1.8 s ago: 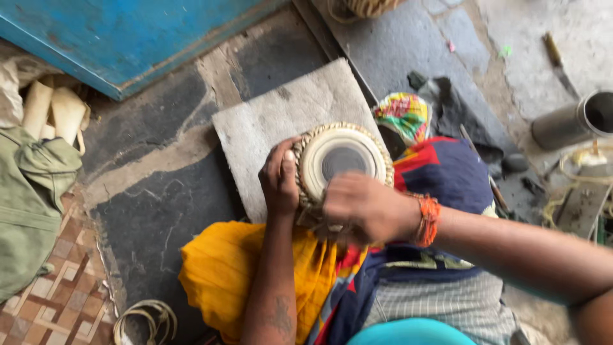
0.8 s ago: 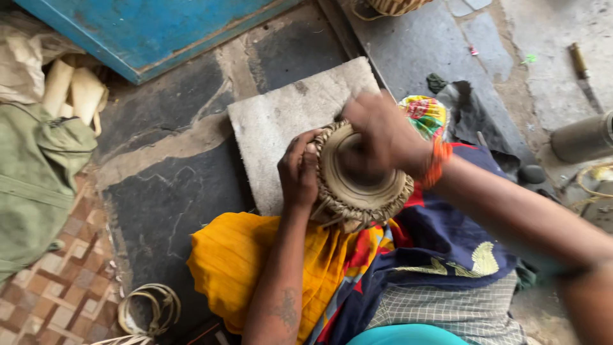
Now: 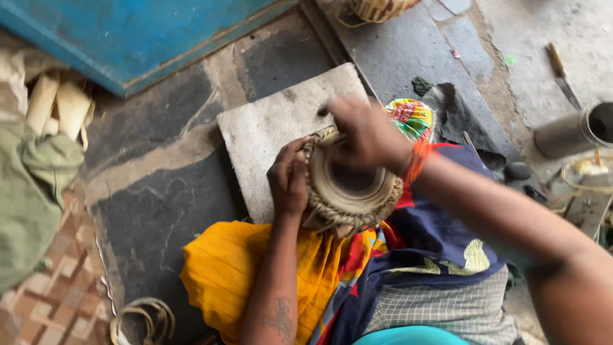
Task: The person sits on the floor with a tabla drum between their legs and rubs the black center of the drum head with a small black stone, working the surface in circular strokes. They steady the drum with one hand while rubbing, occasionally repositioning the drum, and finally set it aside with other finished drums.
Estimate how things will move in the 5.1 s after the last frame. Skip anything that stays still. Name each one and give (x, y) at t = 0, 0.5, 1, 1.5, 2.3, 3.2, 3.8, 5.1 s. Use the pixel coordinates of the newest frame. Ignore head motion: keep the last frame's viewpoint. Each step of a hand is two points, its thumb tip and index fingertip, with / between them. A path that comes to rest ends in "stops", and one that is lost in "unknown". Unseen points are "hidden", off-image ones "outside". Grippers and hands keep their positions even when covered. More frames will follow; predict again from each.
right hand: (331, 189)/(325, 159) (317, 188)/(311, 159) (323, 188)/(307, 165) (319, 167)/(320, 147) (319, 175)/(322, 151) (314, 176)/(309, 151) (314, 174)/(315, 150) (327, 167)/(321, 140)

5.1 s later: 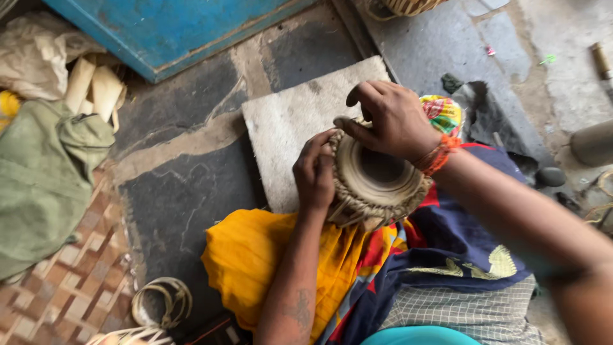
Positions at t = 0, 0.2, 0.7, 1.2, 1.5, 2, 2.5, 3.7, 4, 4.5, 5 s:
small tabla drum with braided rim: (378, 174) (377, 170) (375, 169) (376, 174) (374, 175) (372, 168) (375, 164) (377, 164) (377, 165) (377, 172) (370, 159)
right hand: (352, 162)/(349, 135) (349, 171)/(359, 151) (347, 186)/(346, 163) (341, 170)/(340, 142) (336, 171)/(332, 146) (361, 182)/(365, 154) (352, 167)/(346, 146) (362, 163)/(358, 137) (352, 177)/(349, 154) (351, 162)/(355, 144) (355, 164)/(358, 145)

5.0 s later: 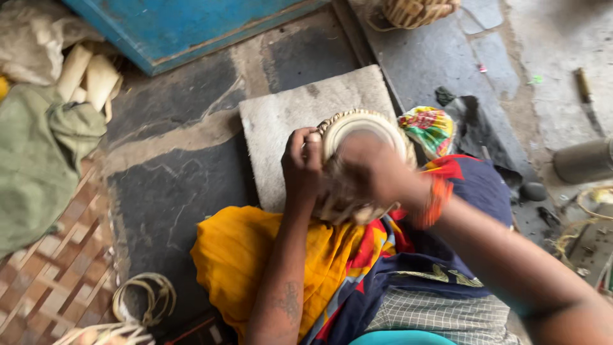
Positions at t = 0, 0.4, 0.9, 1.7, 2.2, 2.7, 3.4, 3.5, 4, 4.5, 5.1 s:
small tabla drum with braided rim: (364, 165) (374, 181) (371, 175) (383, 174) (386, 175) (390, 165) (384, 167) (384, 166) (385, 169) (385, 160) (387, 162)
small black rubbing stone: hidden hidden hidden hidden hidden hidden (405, 114) (401, 115) (406, 110) (388, 188) (388, 196)
left hand: (315, 138)/(315, 135) (339, 145)/(340, 132) (326, 146)/(326, 141) (388, 210)/(350, 145) (400, 231)/(355, 152) (403, 225)/(355, 148) (422, 217)/(373, 140) (423, 218)/(372, 141) (417, 223)/(369, 145) (414, 218)/(366, 145) (406, 215)/(360, 143)
right hand: (349, 169)/(353, 150) (356, 176)/(365, 158) (359, 190)/(367, 173) (387, 151)/(390, 133) (369, 167)/(372, 144) (370, 176)/(373, 157) (396, 118)/(391, 103) (401, 116)/(396, 98) (394, 130)/(392, 103) (379, 167)/(378, 138) (378, 179)/(368, 141)

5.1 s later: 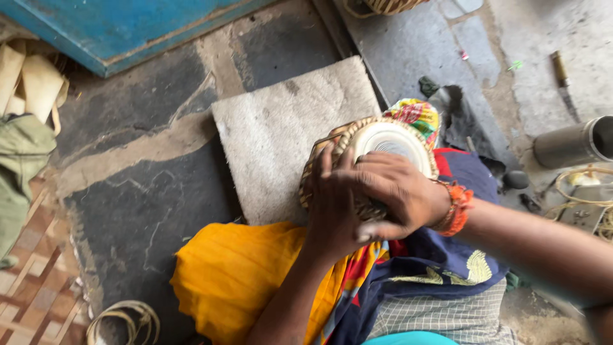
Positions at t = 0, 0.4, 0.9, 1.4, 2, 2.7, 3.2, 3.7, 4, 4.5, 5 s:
small black rubbing stone: (377, 205) hidden hidden hidden hidden hidden hidden hidden hidden (401, 116) (372, 201)
right hand: (366, 188)/(353, 147) (361, 167)/(354, 123) (367, 196)/(355, 156) (370, 167)/(380, 144) (379, 154)/(380, 116) (375, 176)/(372, 143) (375, 166)/(370, 131) (377, 197)/(375, 167) (382, 192)/(378, 164) (379, 149)/(370, 114) (366, 179)/(372, 153)

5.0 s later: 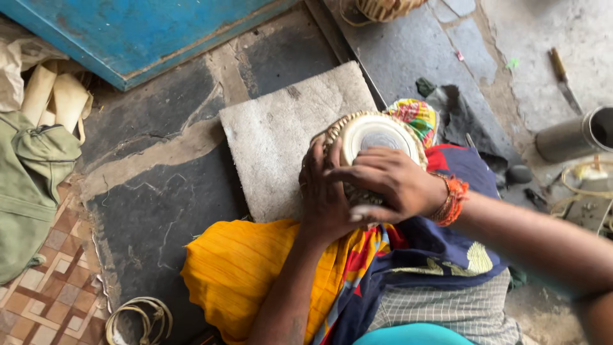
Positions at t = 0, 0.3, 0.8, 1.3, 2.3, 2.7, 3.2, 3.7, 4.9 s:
small black rubbing stone: (370, 196) (377, 165) (390, 114) hidden hidden hidden hidden hidden hidden
right hand: (363, 175)/(367, 150) (373, 176)/(375, 153) (369, 154)/(360, 128) (375, 175)/(371, 156) (364, 147)/(376, 131) (364, 152)/(377, 134) (374, 127)/(384, 117) (358, 164)/(365, 148) (346, 153)/(345, 126)

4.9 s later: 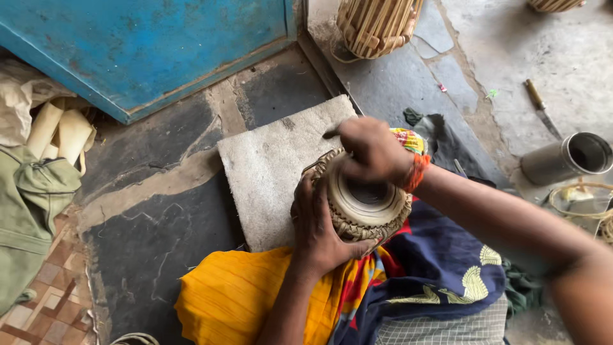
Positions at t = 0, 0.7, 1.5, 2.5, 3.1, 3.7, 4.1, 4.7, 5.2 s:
small tabla drum with braided rim: (357, 197) (361, 191) (358, 198) (359, 197) (358, 196) (358, 195) (359, 196) (350, 195) (342, 208)
small black rubbing stone: hidden hidden hidden hidden (382, 150) (373, 149) (368, 141) (359, 127) (353, 116)
left hand: (372, 242)/(327, 175) (378, 234)/(345, 179) (378, 240)/(327, 173) (376, 243)/(322, 175) (380, 242)/(326, 172) (377, 240)/(323, 174) (378, 241)/(327, 170) (357, 238)/(331, 184) (346, 257)/(294, 192)
right hand: (338, 184)/(336, 158) (342, 197)/(326, 163) (341, 187)/(348, 170) (351, 190)/(361, 177) (362, 181)/(365, 163) (352, 182)/(359, 164) (346, 181)/(330, 152) (319, 194)/(324, 179) (347, 138)/(347, 137)

